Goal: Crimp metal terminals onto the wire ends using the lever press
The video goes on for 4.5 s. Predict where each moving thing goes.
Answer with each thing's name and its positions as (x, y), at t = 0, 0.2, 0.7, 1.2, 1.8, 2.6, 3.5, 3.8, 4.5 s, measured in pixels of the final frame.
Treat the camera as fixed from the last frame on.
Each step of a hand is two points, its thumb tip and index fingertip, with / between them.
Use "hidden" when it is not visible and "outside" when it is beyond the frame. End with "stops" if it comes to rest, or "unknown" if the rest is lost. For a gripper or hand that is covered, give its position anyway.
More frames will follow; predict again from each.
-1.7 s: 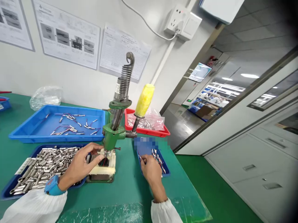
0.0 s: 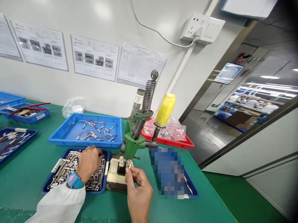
press lever with yellow handle: (165, 110) (165, 110) (165, 110) (165, 110) (165, 110) (182, 148) (166, 110) stops
short red-black wire with white tip: (130, 167) (125, 164) (125, 165) (123, 166) (126, 167) (124, 174) (124, 166) (125, 166) (126, 164)
short red-black wire with white tip: hidden hidden hidden hidden hidden hidden hidden (160, 170) (141, 170)
metal sleeve terminal: hidden hidden (116, 153) (121, 158) (126, 163) (124, 168) (124, 161) stops
left hand: (102, 154)/(101, 155) (102, 153)/(102, 155) (115, 154)/(118, 151) (121, 157)/(119, 152) (124, 160)/(126, 154) (122, 163)/(123, 158) (122, 163)/(121, 157) (122, 163)/(122, 158) (127, 164)/(127, 167)
right hand: (128, 170)/(127, 172) (125, 167)/(123, 173) (124, 167)/(125, 179) (124, 168)/(123, 179) (125, 167)/(123, 178) (198, 109)/(186, 120) (162, 170)/(158, 168) (161, 171)/(157, 169) (140, 170)/(140, 173)

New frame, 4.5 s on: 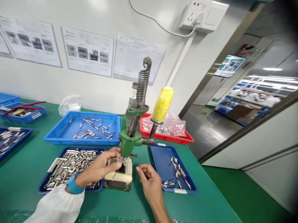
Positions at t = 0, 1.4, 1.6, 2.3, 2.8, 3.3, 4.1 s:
press lever with yellow handle: (162, 105) (162, 105) (162, 105) (162, 105) (162, 105) (179, 130) (161, 104)
short red-black wire with white tip: (139, 167) (121, 160) (122, 163) stops
metal sleeve terminal: hidden (111, 151) (112, 150) (121, 159) stops
left hand: (123, 162)/(123, 164) (111, 152)/(111, 150) (112, 152)/(111, 150) (120, 157)/(123, 151) (118, 161)/(120, 152) (118, 161)/(119, 156) (118, 161)/(117, 156)
right hand: (137, 167)/(138, 170) (122, 161)/(121, 174) (122, 164)/(120, 178) (122, 165)/(122, 179) (149, 156)/(148, 162) (184, 97)/(181, 105) (170, 160)/(171, 161)

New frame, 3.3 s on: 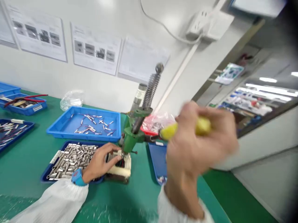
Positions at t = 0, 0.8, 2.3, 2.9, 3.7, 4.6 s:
press lever with yellow handle: (182, 129) (164, 105) stops
short red-black wire with white tip: hidden (164, 155) (142, 160) (139, 158) (121, 157) (122, 160)
left hand: (118, 156)/(119, 152) (119, 156)/(117, 151) (116, 146)/(117, 144) (97, 151)/(101, 153) (119, 151)/(119, 144) (118, 155)/(120, 150)
right hand: (192, 100)/(187, 107) (166, 158)/(166, 159) (143, 161)/(142, 163) (140, 161)/(138, 158) (121, 160)/(120, 171) (161, 133)/(161, 133)

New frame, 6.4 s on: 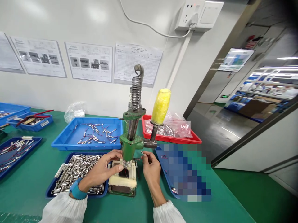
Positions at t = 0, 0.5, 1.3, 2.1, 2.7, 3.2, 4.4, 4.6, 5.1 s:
short red-black wire with white tip: (126, 168) (126, 168) (127, 168) (106, 148) (111, 155) (113, 153) (105, 145) (105, 145) hidden
metal sleeve terminal: (125, 164) (125, 163) (127, 164) (106, 146) (109, 151) (110, 150) (103, 145) (102, 144) hidden
left hand: (124, 165)/(126, 161) (126, 161)/(124, 166) (129, 165)/(131, 166) (106, 146)/(108, 142) (108, 149)/(108, 148) (108, 150)/(108, 146) (105, 146)/(103, 149) (104, 144)/(103, 147) (103, 153)/(104, 153)

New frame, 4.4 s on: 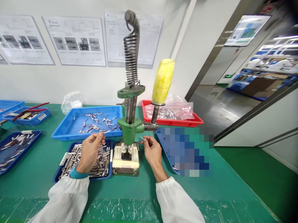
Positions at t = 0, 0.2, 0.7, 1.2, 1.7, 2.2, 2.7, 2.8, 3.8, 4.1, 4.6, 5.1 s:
short red-black wire with white tip: (142, 139) (142, 138) (143, 138) (129, 152) (127, 152) stops
left hand: (103, 133)/(103, 137) (103, 132)/(103, 134) (104, 141)/(105, 141) (105, 144)/(105, 144) (109, 140)/(109, 143) (111, 141)/(113, 139) (121, 135)/(122, 136) (120, 134)/(122, 135) (122, 147)/(123, 147) (127, 146)/(126, 149) (129, 147)/(128, 149) (125, 149)/(128, 146)
right hand: (145, 138)/(143, 138) (144, 138)/(143, 138) (145, 138)/(143, 137) (130, 159)/(129, 157) (127, 155)/(129, 165) (127, 156)/(128, 165) (126, 158)/(128, 167) (127, 157)/(129, 167) (127, 156)/(128, 164) (127, 156)/(128, 165) (128, 156)/(127, 164) (128, 159)/(128, 166)

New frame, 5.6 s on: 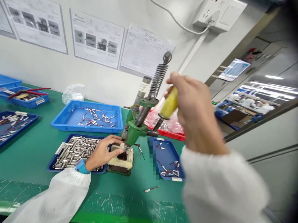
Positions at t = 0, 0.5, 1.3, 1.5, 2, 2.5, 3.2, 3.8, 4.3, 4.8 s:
short red-black wire with white tip: (125, 154) (125, 154) (115, 140) (112, 139) (110, 138) hidden hidden hidden hidden hidden
short red-black wire with white tip: (141, 151) (141, 151) (139, 148) (138, 148) (137, 148) (138, 148) (140, 151) (126, 152) stops
metal sleeve terminal: (125, 149) (125, 150) (115, 138) (113, 136) (112, 138) hidden hidden hidden hidden hidden
metal sleeve terminal: hidden hidden hidden hidden hidden hidden hidden (110, 143) (121, 144) (126, 149)
left hand: (123, 151)/(123, 147) (123, 150)/(123, 147) (116, 137)/(117, 137) (114, 136)/(115, 135) (113, 138)/(114, 136) (107, 130)/(105, 122) (105, 145)/(107, 144) (108, 144)/(110, 143) (120, 145)/(121, 141) (124, 148)/(126, 143)
right hand: (172, 81)/(164, 93) (146, 144)/(148, 141) (142, 147)/(139, 150) (141, 147)/(138, 151) (140, 147)/(138, 150) (140, 148)/(137, 150) (141, 153)/(141, 150) (125, 153)/(122, 163) stops

